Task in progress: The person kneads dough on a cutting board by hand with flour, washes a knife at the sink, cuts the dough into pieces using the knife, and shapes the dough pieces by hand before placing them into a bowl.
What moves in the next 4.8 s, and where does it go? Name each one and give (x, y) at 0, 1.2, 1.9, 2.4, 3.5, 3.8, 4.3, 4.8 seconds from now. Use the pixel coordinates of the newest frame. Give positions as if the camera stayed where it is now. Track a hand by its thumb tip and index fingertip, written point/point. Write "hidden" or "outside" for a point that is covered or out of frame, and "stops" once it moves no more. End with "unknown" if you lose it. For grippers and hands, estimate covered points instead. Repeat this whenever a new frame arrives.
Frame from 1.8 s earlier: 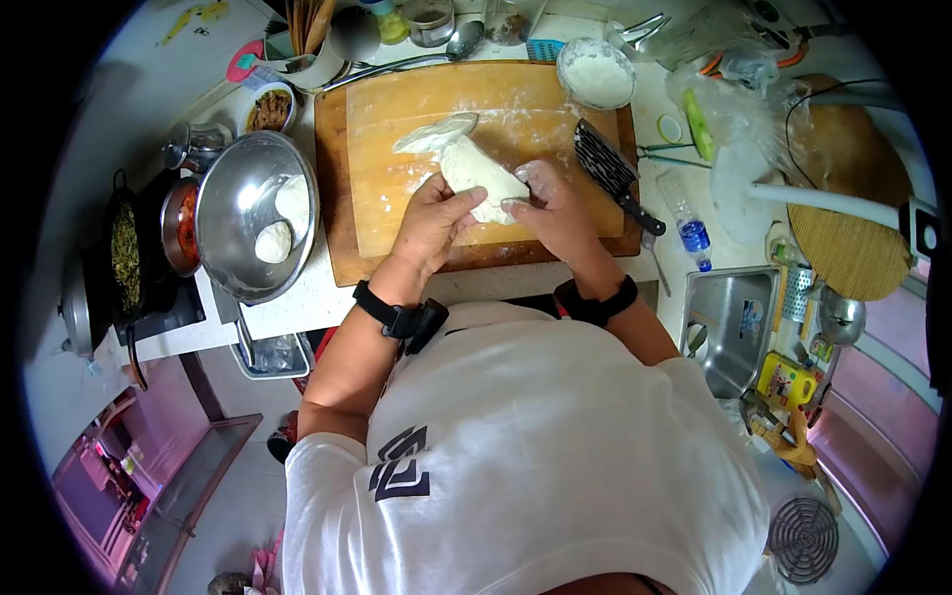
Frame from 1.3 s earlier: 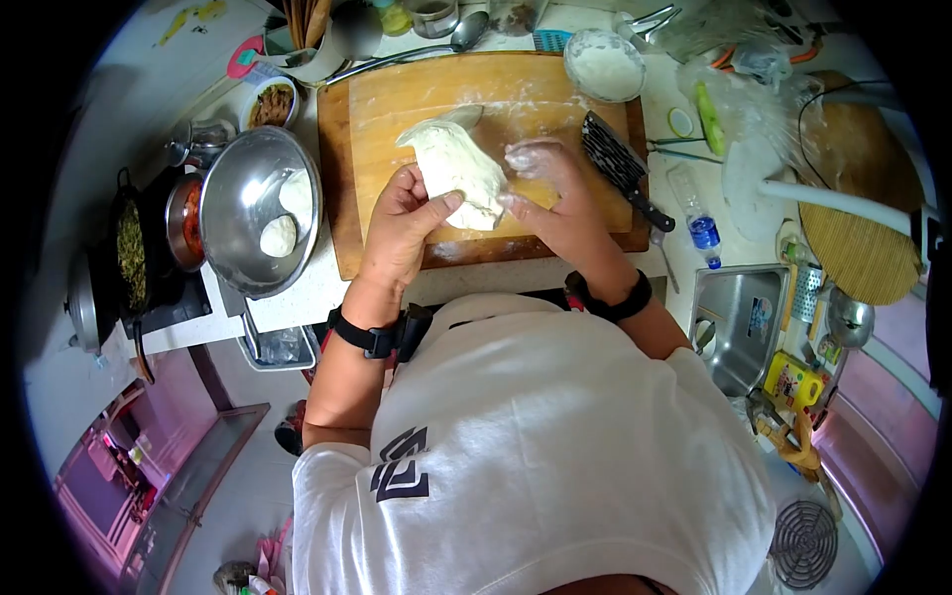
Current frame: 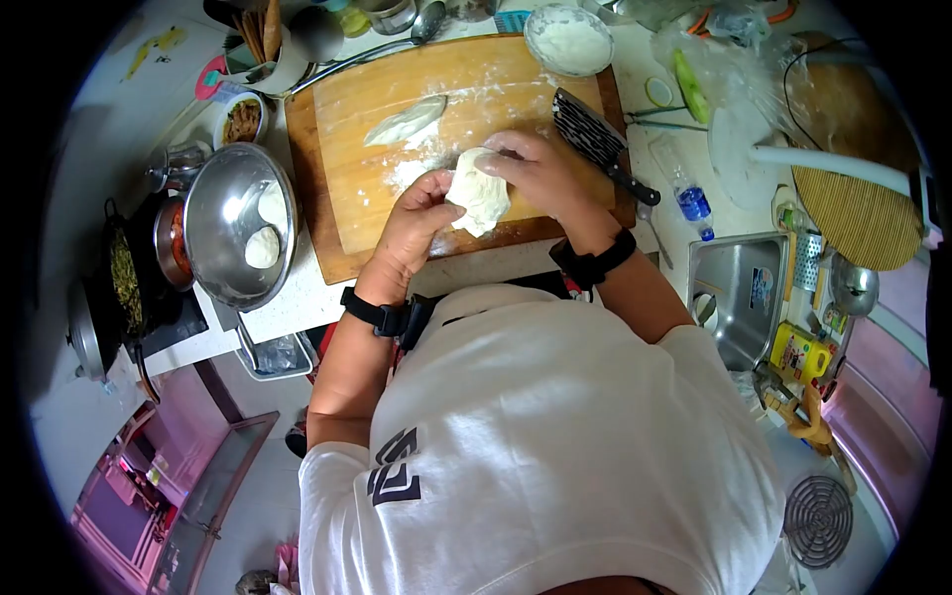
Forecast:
smaller white dough piece: (478, 190) (461, 185) (477, 181) (493, 178) (470, 178) (472, 190) (473, 175) (480, 174)
left hand: (460, 210)/(463, 177) (468, 189)/(453, 165) (476, 182)/(462, 163) (487, 181)/(484, 153) (475, 188)/(462, 167) (484, 201)/(477, 176) (481, 189)/(463, 167) (481, 180)/(473, 152)
right hand: (474, 165)/(478, 155) (451, 165)/(467, 162) (466, 140)/(472, 120) (478, 147)/(473, 128) (472, 143)/(478, 120) (469, 158)/(475, 134) (474, 143)/(475, 122) (468, 136)/(477, 116)

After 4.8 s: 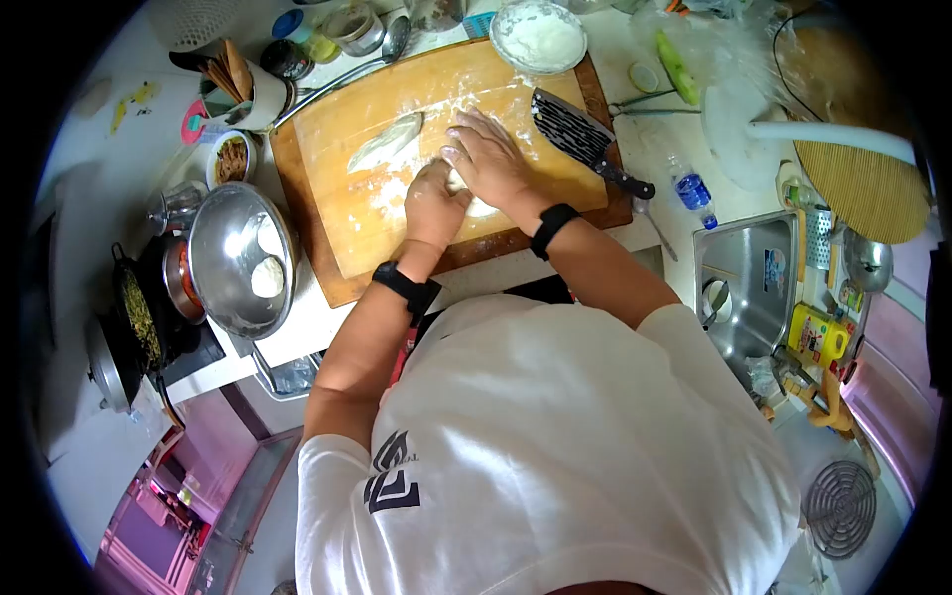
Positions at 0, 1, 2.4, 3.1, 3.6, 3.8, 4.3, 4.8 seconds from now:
smaller white dough piece: (464, 187) (471, 212) (481, 190) (470, 197) (461, 203) (457, 206) (234, 255) (234, 255)
long white dough piece: (387, 141) (387, 141) (387, 141) (387, 141) (387, 141) (387, 141) (388, 157) (428, 189)
left hand: (466, 193)/(455, 166) (481, 219)/(472, 188) (482, 203)/(473, 178) (521, 154)/(508, 130) (501, 195)/(497, 171) (447, 221)/(431, 198) (281, 241)/(247, 229) (460, 248)/(448, 205)
right hand: (445, 152)/(454, 129) (462, 181)/(464, 155) (472, 154)/(473, 126) (530, 173)/(534, 155) (434, 139)/(433, 114) (408, 151)/(395, 125) (405, 149)/(396, 143) (521, 203)/(519, 170)

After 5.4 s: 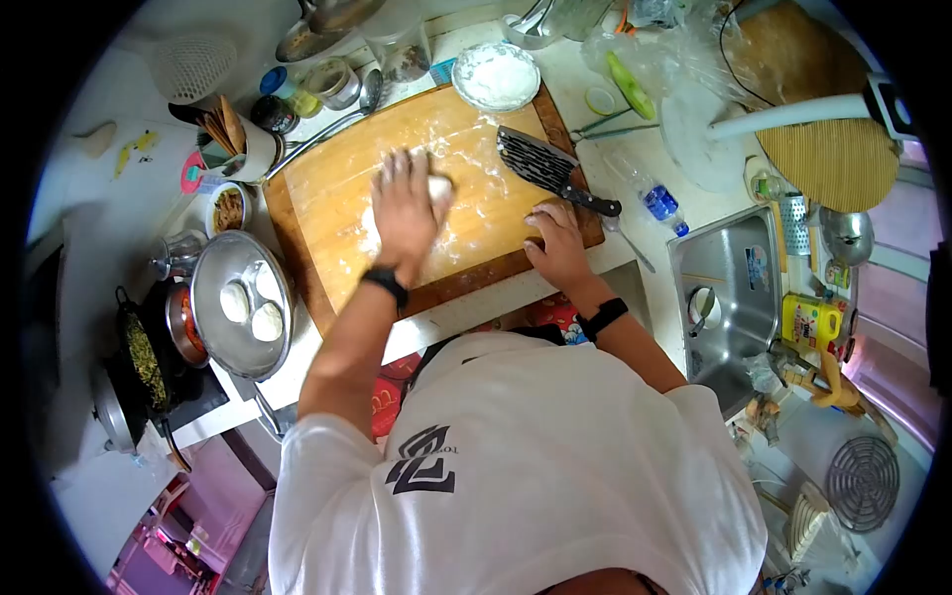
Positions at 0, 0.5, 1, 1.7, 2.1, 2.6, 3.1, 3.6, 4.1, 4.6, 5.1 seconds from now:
long white dough piece: (412, 201) (402, 186) (421, 213) (416, 201) (433, 215) (411, 174) (433, 219) (413, 206) (384, 188) (359, 192) (374, 178)
left hand: (450, 189)/(421, 152) (444, 150)/(407, 118) (463, 202)/(435, 163) (451, 187)/(429, 147) (468, 230)/(447, 189) (433, 134)/(401, 113) (449, 250)/(420, 209) (407, 215)/(384, 179) (357, 198)/(356, 185) (319, 147)/(328, 189) (377, 143)/(374, 149)
right hand: (530, 244)/(530, 220) (534, 244)/(532, 223) (534, 245)/(533, 224) (534, 244)/(533, 223) (533, 247)/(534, 224) (534, 247)/(532, 223) (475, 258)/(472, 217) (429, 214)/(420, 184) (417, 219)/(420, 190) (395, 247)/(402, 219) (374, 247)/(357, 192)

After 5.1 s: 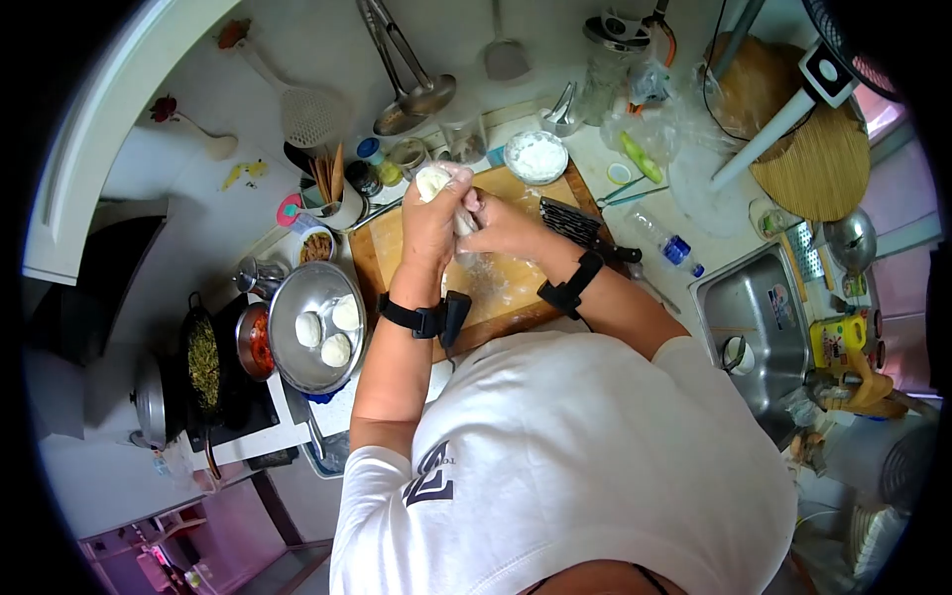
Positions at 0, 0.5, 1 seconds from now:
long white dough piece: (454, 208) (459, 220) (425, 231)
left hand: (463, 170)/(460, 176) (461, 162)/(458, 177) (422, 201)/(426, 205)
right hand: (451, 253)/(441, 219) (439, 248)/(448, 236) (508, 168)/(507, 171)

